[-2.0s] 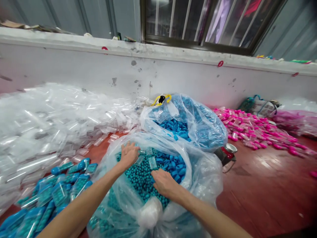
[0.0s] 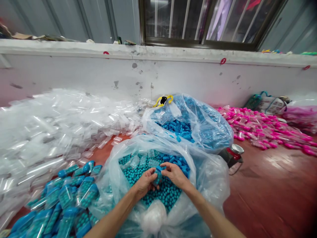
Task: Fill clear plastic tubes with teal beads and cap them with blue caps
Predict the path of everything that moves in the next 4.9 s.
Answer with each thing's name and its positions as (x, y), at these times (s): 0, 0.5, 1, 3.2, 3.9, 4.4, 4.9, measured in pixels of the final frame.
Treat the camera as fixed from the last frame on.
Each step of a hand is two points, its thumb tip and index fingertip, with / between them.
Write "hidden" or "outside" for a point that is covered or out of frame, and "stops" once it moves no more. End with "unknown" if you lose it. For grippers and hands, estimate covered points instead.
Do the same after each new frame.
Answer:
blue cap: (159, 169) (156, 173) (156, 174) hidden hidden hidden hidden
clear plastic tube: (154, 163) (154, 163) (154, 163) (150, 160) hidden hidden (160, 176)
left hand: (159, 174)/(160, 172) (159, 173)/(157, 169) (158, 175)/(156, 172) (153, 157)/(153, 160) (151, 182)/(151, 180) (159, 181)/(159, 179) (163, 181)/(163, 184)
right hand: (162, 172)/(158, 167) (161, 173)/(156, 175) (162, 172)/(162, 163) (167, 180)/(165, 177) (170, 179)/(166, 178) (173, 177)/(169, 176) (175, 174)/(170, 173)

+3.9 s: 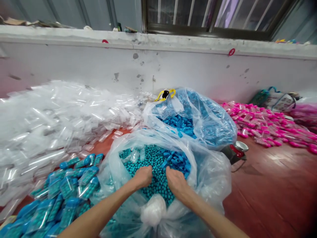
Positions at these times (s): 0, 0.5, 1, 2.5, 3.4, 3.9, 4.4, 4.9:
clear plastic tube: hidden hidden (159, 171) (158, 178) (156, 180) (155, 183) (153, 181) (153, 185)
blue cap: hidden hidden hidden (161, 170) (160, 172) (159, 177) (158, 173) (156, 176)
left hand: (151, 177)/(151, 174) (159, 175)/(159, 173) (162, 175)/(162, 178) (163, 172)/(161, 163) (158, 185)/(158, 165) (159, 180)/(159, 170) (152, 175)/(156, 168) (144, 170)/(157, 170)
right hand: (170, 174)/(166, 173) (172, 172)/(168, 171) (175, 169)/(170, 168) (166, 171)/(161, 174) (165, 175)/(160, 175) (162, 180)/(160, 184) (164, 177)/(158, 172) (164, 179)/(161, 175)

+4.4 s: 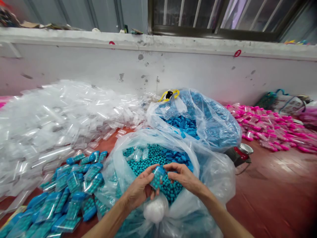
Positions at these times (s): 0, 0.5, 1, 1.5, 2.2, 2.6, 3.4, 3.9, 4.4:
clear plastic tube: (157, 179) (157, 183) (156, 183) (156, 184) (156, 184) (156, 183) (158, 182) (157, 181) (156, 185)
blue cap: (161, 171) (160, 174) (160, 174) (160, 175) (160, 175) (160, 174) (161, 174) (160, 173) (160, 180)
left hand: (156, 172)/(159, 166) (148, 168)/(160, 168) (144, 166)/(160, 168) (146, 167)/(160, 169) (150, 173)/(159, 169) (154, 195)/(158, 169) (157, 188)/(159, 169) (157, 184)/(159, 168) (160, 183)/(159, 182)
right hand: (167, 176)/(162, 170) (168, 177)/(164, 173) (168, 178)/(164, 175) (168, 179)/(165, 175) (168, 178)/(164, 176) (168, 178)/(164, 176) (167, 176)/(165, 175) (166, 176)/(165, 176) (159, 182)/(163, 183)

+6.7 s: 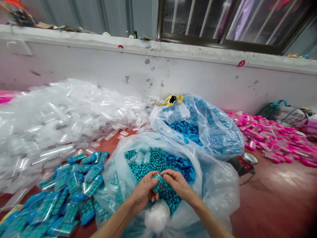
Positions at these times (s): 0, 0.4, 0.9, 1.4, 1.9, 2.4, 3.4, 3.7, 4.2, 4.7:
clear plastic tube: (157, 184) (154, 195) (148, 186) (150, 188) (150, 187) (149, 194) (150, 194) (150, 191) (154, 192) (153, 193)
blue cap: hidden hidden hidden hidden (169, 175) (165, 186) (165, 185) (161, 179) (158, 182) (155, 183)
left hand: (160, 178)/(160, 174) (158, 188)/(159, 187) (151, 182)/(151, 178) (151, 181)/(153, 177) (150, 196)/(154, 175) (148, 204)/(155, 179) (148, 204)/(155, 180) (153, 188)/(155, 180) (157, 188)/(160, 182) (158, 184)/(157, 179)
right hand: (164, 176)/(161, 176) (160, 201)/(163, 195) (163, 166)/(162, 166) (168, 177)/(164, 177) (166, 178)/(164, 171) (166, 187)/(165, 189) (164, 187)/(162, 186) (164, 181)/(160, 178) (165, 187)/(158, 183) (164, 191)/(155, 191)

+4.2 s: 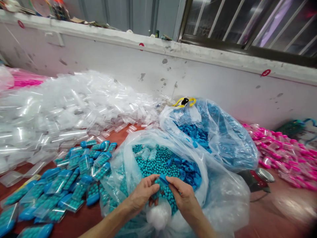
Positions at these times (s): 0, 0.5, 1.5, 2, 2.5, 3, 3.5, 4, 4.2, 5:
clear plastic tube: (158, 188) (158, 188) (161, 189) (160, 189) (134, 175) hidden hidden hidden hidden hidden
blue cap: (163, 179) (160, 180) (159, 177) (160, 177) (137, 169) hidden hidden hidden hidden hidden
left hand: (163, 185)/(165, 180) (164, 181)/(162, 177) (167, 180)/(165, 177) (166, 178)/(165, 179) (137, 171)/(139, 167) (145, 156)/(153, 154) (152, 159)/(152, 161) (159, 163)/(159, 161) (158, 171)/(157, 169) (162, 163)/(159, 162)
right hand: (170, 186)/(163, 180) (168, 189)/(159, 188) (155, 198)/(159, 173) (155, 195)/(160, 173) (146, 204)/(148, 174) (162, 170)/(156, 166) (160, 156)/(161, 156) (159, 154)/(158, 156) (163, 153)/(161, 159) (187, 176)/(181, 177)

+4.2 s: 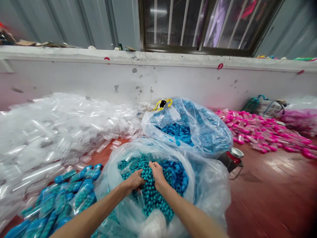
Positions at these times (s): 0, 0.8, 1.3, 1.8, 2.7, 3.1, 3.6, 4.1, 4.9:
clear plastic tube: hidden (148, 177) (149, 187) (147, 188) (149, 192) (146, 194) (146, 186) (148, 195) hidden
blue cap: hidden hidden hidden hidden (152, 182) (148, 185) (146, 176) (148, 183) (77, 188)
left hand: (149, 181)/(148, 179) (150, 172)/(147, 172) (151, 180)/(150, 181) (149, 183)/(149, 180) (152, 187)/(153, 179) (151, 183)/(151, 179) (149, 178)/(148, 170) (152, 183)/(152, 181) (77, 189)/(78, 182)
right hand: (151, 161)/(150, 167) (176, 176)/(172, 179) (161, 174)/(159, 175) unknown

